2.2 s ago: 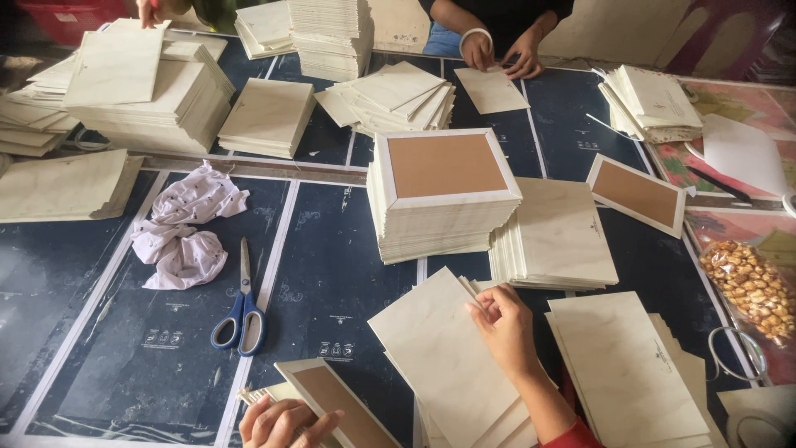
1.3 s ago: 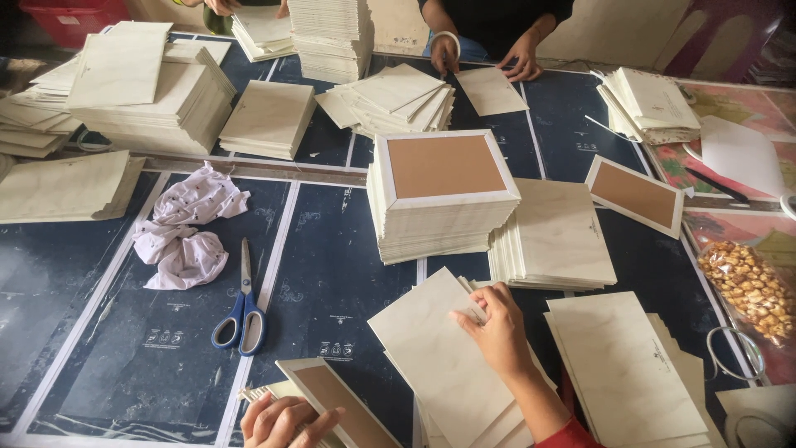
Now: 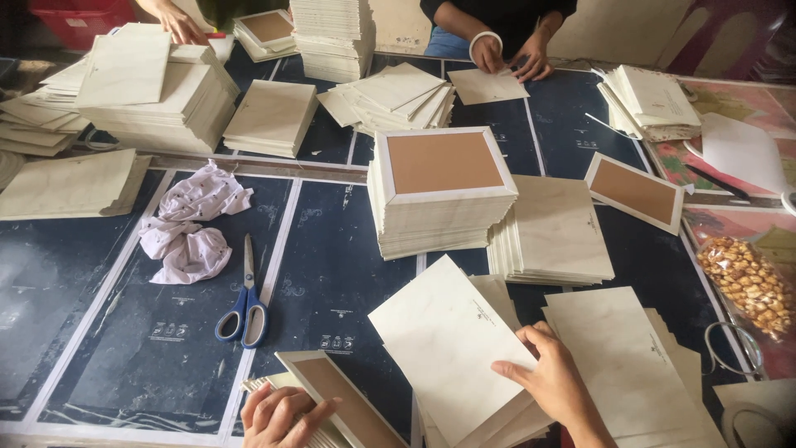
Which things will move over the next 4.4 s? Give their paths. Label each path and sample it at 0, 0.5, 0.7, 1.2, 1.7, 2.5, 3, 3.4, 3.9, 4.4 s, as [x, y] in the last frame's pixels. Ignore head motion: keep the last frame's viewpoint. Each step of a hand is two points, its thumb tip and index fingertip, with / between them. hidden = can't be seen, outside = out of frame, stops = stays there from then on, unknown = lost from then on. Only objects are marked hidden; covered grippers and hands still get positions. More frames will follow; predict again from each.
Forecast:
bunch of cream marbled boards: [317, 408] [333, 406] [341, 402] [341, 418] [337, 422] [319, 428] [322, 421] [332, 417] [340, 421] [354, 431]
cream marbled board: [453, 348] [588, 334] [671, 350] [629, 359] [629, 359] [629, 359] [629, 359] hidden hidden hidden
cream marbled board: hidden [469, 360] [469, 360] [469, 360] [460, 357] [463, 358] [508, 356] [627, 360] stops
left hand: [338, 421]/[333, 394] [357, 444]/[339, 385] outside/[347, 376] outside/[343, 384] outside/[327, 404] [313, 442]/[301, 426] [320, 440]/[309, 419] outside/[327, 406] outside/[339, 396] [349, 447]/[336, 407]
right hand: [494, 365]/[516, 359] [662, 381]/[660, 359] [740, 396]/[764, 379] [502, 384]/[502, 356] [469, 390]/[469, 350] [513, 392]/[540, 366] [577, 383]/[577, 368] [711, 394]/[750, 387] [503, 432]/[527, 386] outside/[417, 390]

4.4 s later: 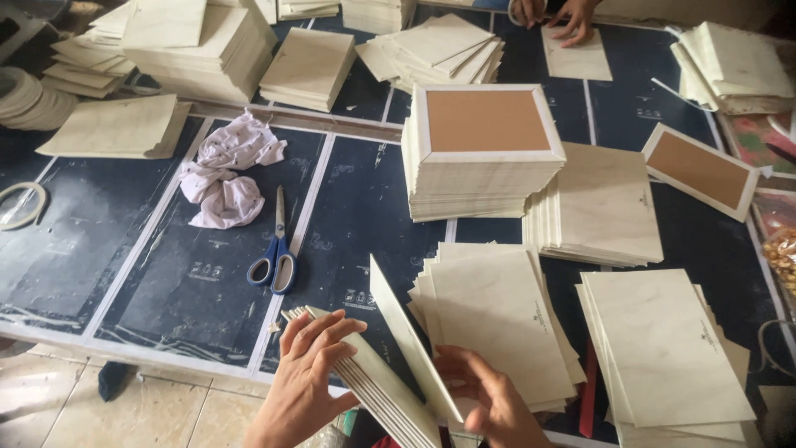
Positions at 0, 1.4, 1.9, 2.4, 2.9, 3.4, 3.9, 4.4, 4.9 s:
bunch of cream marbled boards: [371, 380] [407, 380] [406, 380] [408, 393] [394, 393] [386, 385] stops
cream marbled board: [414, 339] [474, 346] [476, 345] [483, 345] [510, 350] [503, 347] stops
left hand: [365, 394]/[354, 355] [431, 338]/[383, 323] [426, 340]/[385, 334] [394, 321]/[392, 334] [385, 331]/[383, 349] [380, 328]/[380, 343] stops
right hand: [468, 416]/[435, 349] [552, 388]/[543, 362] [556, 379]/[551, 359] [565, 367]/[551, 349] [520, 328]/[514, 326] [480, 298]/[488, 304] stops

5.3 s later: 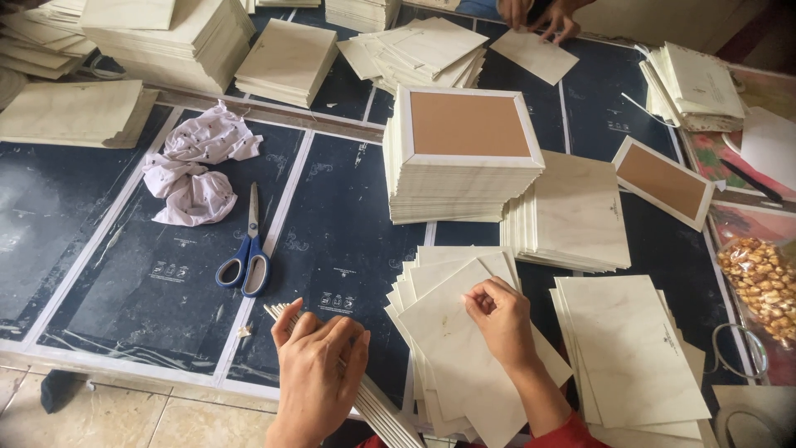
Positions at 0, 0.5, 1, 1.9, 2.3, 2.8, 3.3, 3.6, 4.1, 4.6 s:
bunch of cream marbled boards: [366, 393] [366, 394] [366, 395] [365, 394] [361, 393] [359, 385] [356, 377] [347, 386] [329, 399] [329, 398]
cream marbled board: [483, 352] [483, 352] [483, 352] [483, 352] [483, 352] [520, 345] [626, 349] stops
cream marbled board: hidden hidden hidden hidden hidden hidden hidden hidden [395, 346] [484, 324]
left hand: [362, 333]/[359, 350] [363, 332]/[360, 350] [361, 334]/[359, 351] [360, 331]/[359, 351] [351, 343]/[359, 359] [349, 382]/[348, 370] [346, 391]/[357, 364] [328, 395]/[349, 373] [305, 404]/[326, 387] [310, 407]/[324, 386]
right hand: [463, 299]/[472, 307] [460, 300]/[474, 309] [466, 298]/[473, 308] [448, 338]/[440, 326] [510, 347]/[520, 331] [617, 377]/[617, 369] [564, 390]/[553, 382] [396, 426]/[394, 418] [450, 373]/[444, 379] [523, 429]/[500, 384]

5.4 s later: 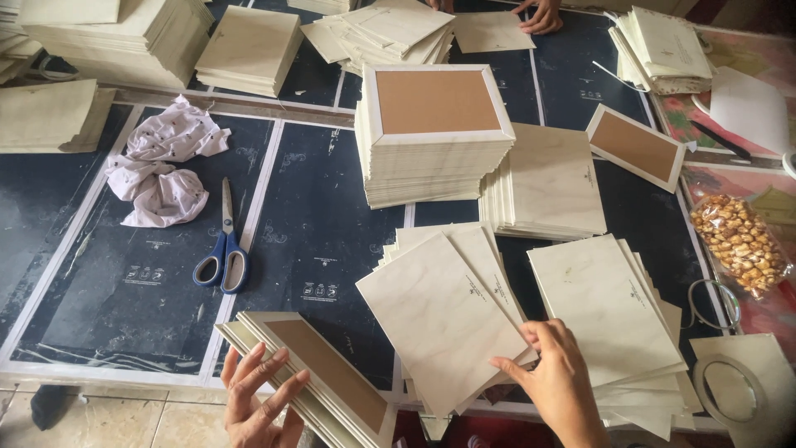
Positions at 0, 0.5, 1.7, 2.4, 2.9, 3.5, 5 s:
bunch of cream marbled boards: [317, 380] [320, 375] [312, 382] [303, 388] [312, 377] [321, 378] [310, 375]
cream marbled board: [443, 324] [450, 327] [597, 309] [597, 309] [597, 309] hidden hidden
cream marbled board: hidden hidden [375, 329] [411, 313] [436, 314] [591, 304] [591, 304]
left hand: [298, 395]/[303, 374] [306, 394]/[308, 368] [289, 393]/[312, 366] [276, 399]/[292, 378] [290, 387]/[302, 368] [293, 386]/[317, 364] [313, 412]/[288, 373]
right hand: [493, 363]/[521, 331] [516, 354]/[534, 354] [444, 350]/[442, 362] [502, 346]/[507, 366] [521, 344]/[529, 360] [610, 356]/[612, 340] [434, 428]/[442, 380]

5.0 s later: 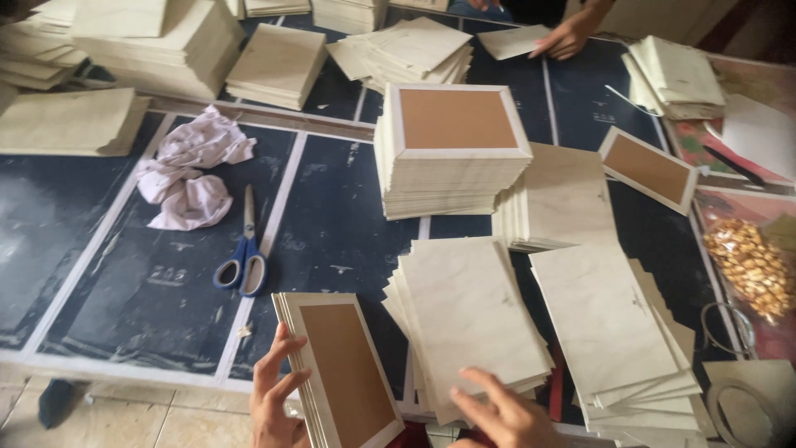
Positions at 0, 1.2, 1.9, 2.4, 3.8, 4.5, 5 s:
bunch of cream marbled boards: [333, 373] [377, 345] [347, 354] [346, 356] [312, 382] [326, 384] [349, 371]
cream marbled board: [473, 319] [473, 319] [471, 320] [607, 322] [607, 345] stops
cream marbled board: hidden hidden hidden hidden [380, 345] [445, 325] [564, 314]
left hand: [335, 410]/[314, 370] [394, 390]/[364, 321] [377, 402]/[363, 385] [364, 407]/[369, 388] [321, 442]/[328, 414] [282, 395]/[285, 354] [298, 386]/[294, 354]
right hand: [450, 433]/[459, 385] [407, 400]/[395, 372] [498, 367]/[541, 351] [672, 352]/[685, 342] [454, 372]/[445, 365] [535, 363]/[526, 350] [562, 367]/[555, 347]

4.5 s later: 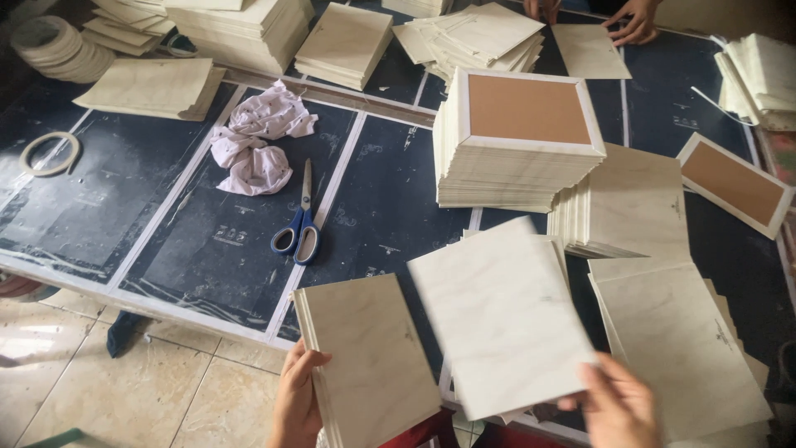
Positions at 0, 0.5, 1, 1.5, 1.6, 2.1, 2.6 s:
bunch of cream marbled boards: [369, 358] [392, 350] [440, 348] [447, 346] [441, 344] [431, 343] [423, 326]
cream marbled board: [504, 317] [640, 322] [640, 322] [640, 322] [640, 322] [654, 301] [643, 311]
cream marbled board: hidden hidden [500, 346] [686, 337] [686, 337] [734, 329] [738, 331]
cream marbled board: hidden hidden hidden [456, 347] [450, 347] [440, 345] [500, 359]
left hand: [329, 362]/[333, 324] [343, 356]/[341, 326] [410, 339]/[409, 318] [393, 331]/[396, 319] [389, 332]/[392, 322] [383, 334]/[384, 320] [417, 340]/[415, 317]
right hand: [585, 372]/[576, 357] [615, 381]/[608, 359] [591, 385]/[587, 377] [726, 387]/[741, 372] [638, 379]/[639, 357] [628, 363]/[637, 328] [579, 387]/[579, 390]

